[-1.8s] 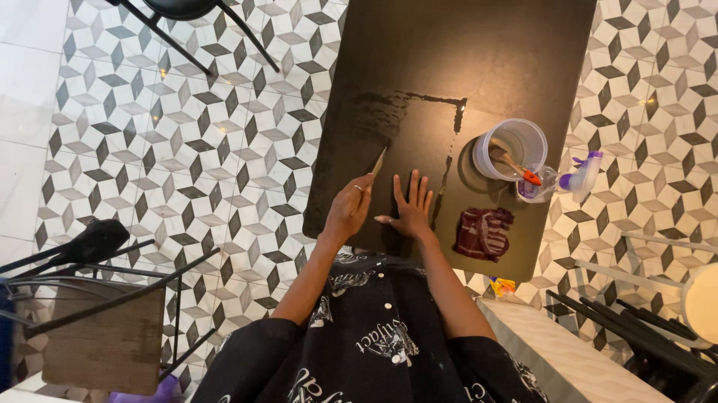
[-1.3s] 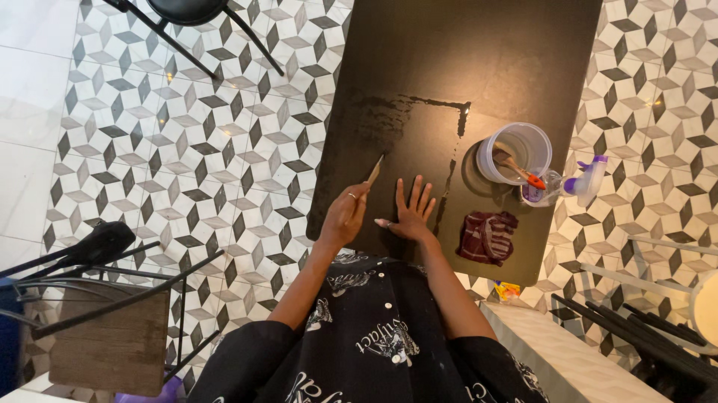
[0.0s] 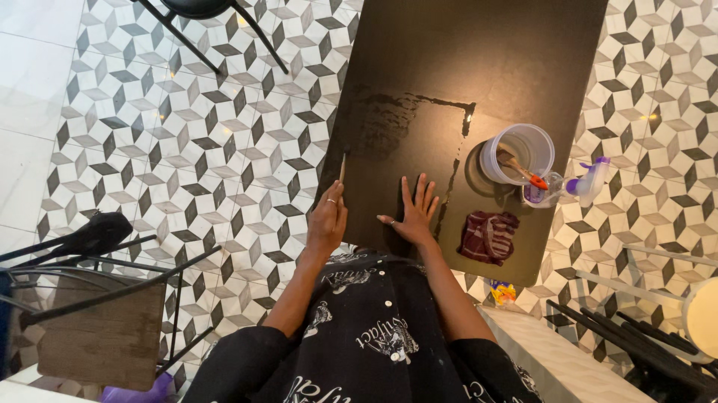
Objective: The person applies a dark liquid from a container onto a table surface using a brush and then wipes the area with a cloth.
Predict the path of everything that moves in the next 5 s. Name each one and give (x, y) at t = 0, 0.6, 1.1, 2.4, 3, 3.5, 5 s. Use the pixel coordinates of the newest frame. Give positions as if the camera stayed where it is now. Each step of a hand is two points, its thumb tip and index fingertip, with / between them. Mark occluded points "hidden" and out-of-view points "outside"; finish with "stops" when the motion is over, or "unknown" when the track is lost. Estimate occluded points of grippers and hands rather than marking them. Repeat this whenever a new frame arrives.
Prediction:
thin wooden paintbrush: (341, 177) (339, 185) (338, 189) (364, 193) (377, 182) (387, 171) (408, 132)
left hand: (341, 203)/(340, 185) (336, 215)/(337, 198) (339, 222)/(336, 202) (360, 215)/(362, 200) (376, 202)/(376, 190) (389, 194)/(388, 179) (407, 152)/(407, 137)
right hand: (378, 219)/(406, 177) (379, 218)/(406, 177) (379, 217)/(406, 177) (378, 214)/(404, 177) (380, 216)/(399, 179) (374, 235)/(393, 184) (449, 204)/(457, 181)

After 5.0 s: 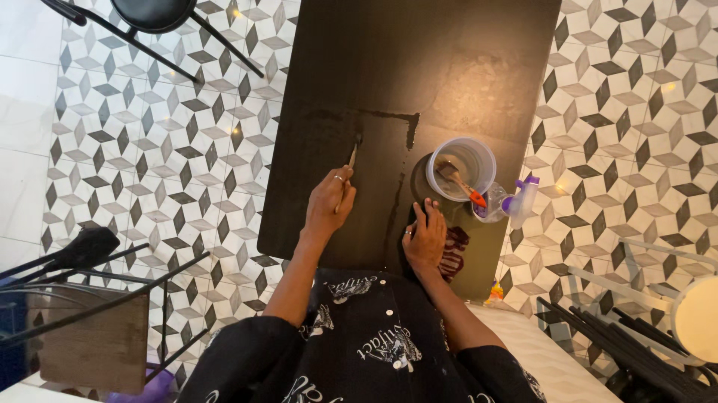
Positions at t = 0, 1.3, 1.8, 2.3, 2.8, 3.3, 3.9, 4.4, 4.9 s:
thin wooden paintbrush: (350, 166) (392, 155) (363, 154) (399, 161) (359, 159) (399, 169) (392, 210) (359, 193) (355, 196)
left hand: (350, 186)/(349, 171) (391, 172)/(394, 159) (363, 169)/(362, 158) (399, 179)/(399, 165) (361, 178)/(360, 165) (404, 191)/(406, 177) (390, 236)/(391, 218) (359, 217)/(358, 201) (359, 221)/(358, 204)

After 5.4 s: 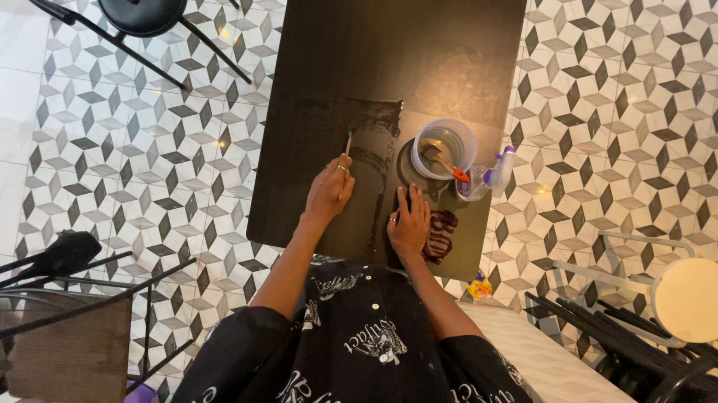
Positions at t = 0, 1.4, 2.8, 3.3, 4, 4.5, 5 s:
thin wooden paintbrush: (347, 154) (362, 161) (375, 174) (384, 156) (372, 206) (326, 193) (359, 202)
left hand: (349, 174)/(348, 159) (366, 183)/(364, 167) (377, 202)/(375, 184) (386, 178)/(386, 164) (368, 234)/(369, 217) (327, 216)/(326, 200) (345, 217)/(350, 209)

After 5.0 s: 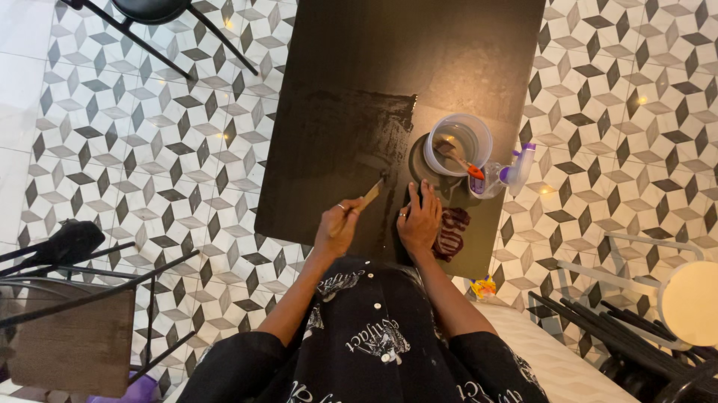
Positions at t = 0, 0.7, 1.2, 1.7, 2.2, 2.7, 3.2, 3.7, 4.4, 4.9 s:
thin wooden paintbrush: (368, 198) (363, 189) (359, 178) (368, 192) (369, 205) (375, 212) (378, 214) (367, 267) (372, 248) (379, 209)
left hand: (353, 213)/(358, 205) (368, 220)/(368, 201) (353, 208)/(355, 191) (371, 221)/(374, 204) (366, 230)/(367, 198) (319, 221)/(315, 193) (326, 220)/(322, 188) stops
right hand: (408, 207)/(413, 183) (407, 207)/(413, 181) (407, 207)/(411, 181) (392, 209)/(393, 185) (371, 214)/(372, 194) (375, 212)/(375, 201) (376, 214)/(381, 205) (363, 264)/(369, 259) (370, 244)/(376, 239) (376, 206)/(382, 202)

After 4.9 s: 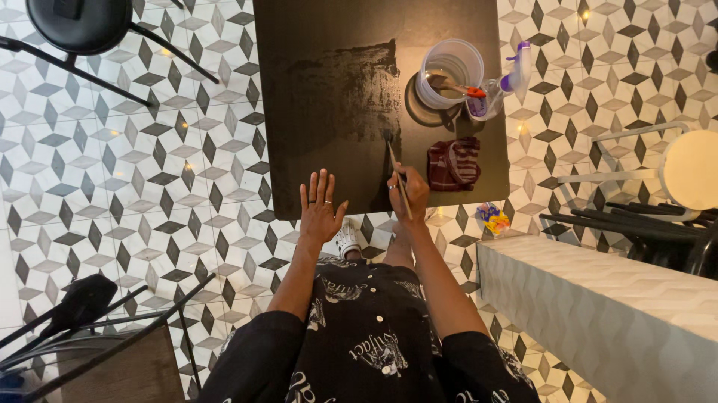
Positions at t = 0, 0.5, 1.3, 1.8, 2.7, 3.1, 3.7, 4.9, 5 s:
thin wooden paintbrush: (398, 176) (405, 242) (400, 211) (394, 191) (403, 252) (410, 255) (396, 247) (394, 212) (393, 207)
right hand: (395, 174)/(399, 169) (403, 241)/(407, 233) (395, 206)/(399, 197) (391, 188)/(395, 181) (399, 247)/(403, 242) (406, 248)/(408, 243) (392, 246)/(396, 240) (390, 208)/(395, 202) (389, 202)/(393, 196)

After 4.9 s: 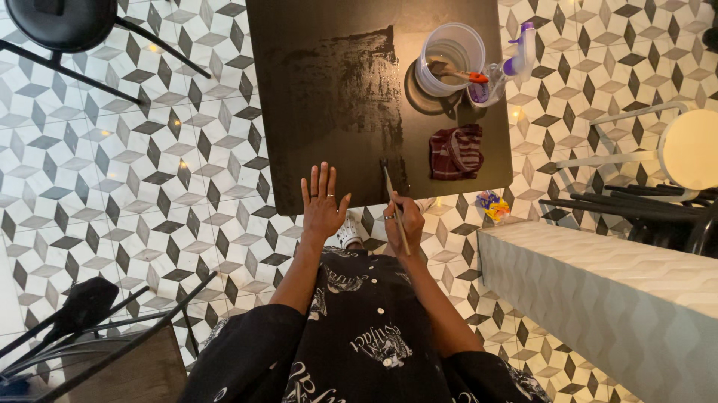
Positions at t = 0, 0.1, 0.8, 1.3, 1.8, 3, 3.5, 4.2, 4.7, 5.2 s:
thin wooden paintbrush: (395, 207) (393, 202) (380, 178) (345, 177) (378, 181) (395, 200) (364, 213) (392, 230) (374, 221) (389, 228)
right hand: (390, 204)/(395, 197) (389, 198)/(393, 192) (378, 177)/(382, 169) (341, 174)/(345, 166) (376, 179)/(380, 172) (389, 198)/(393, 191) (358, 211)/(363, 204) (387, 228)/(391, 220) (370, 220)/(374, 214) (383, 222)/(387, 218)

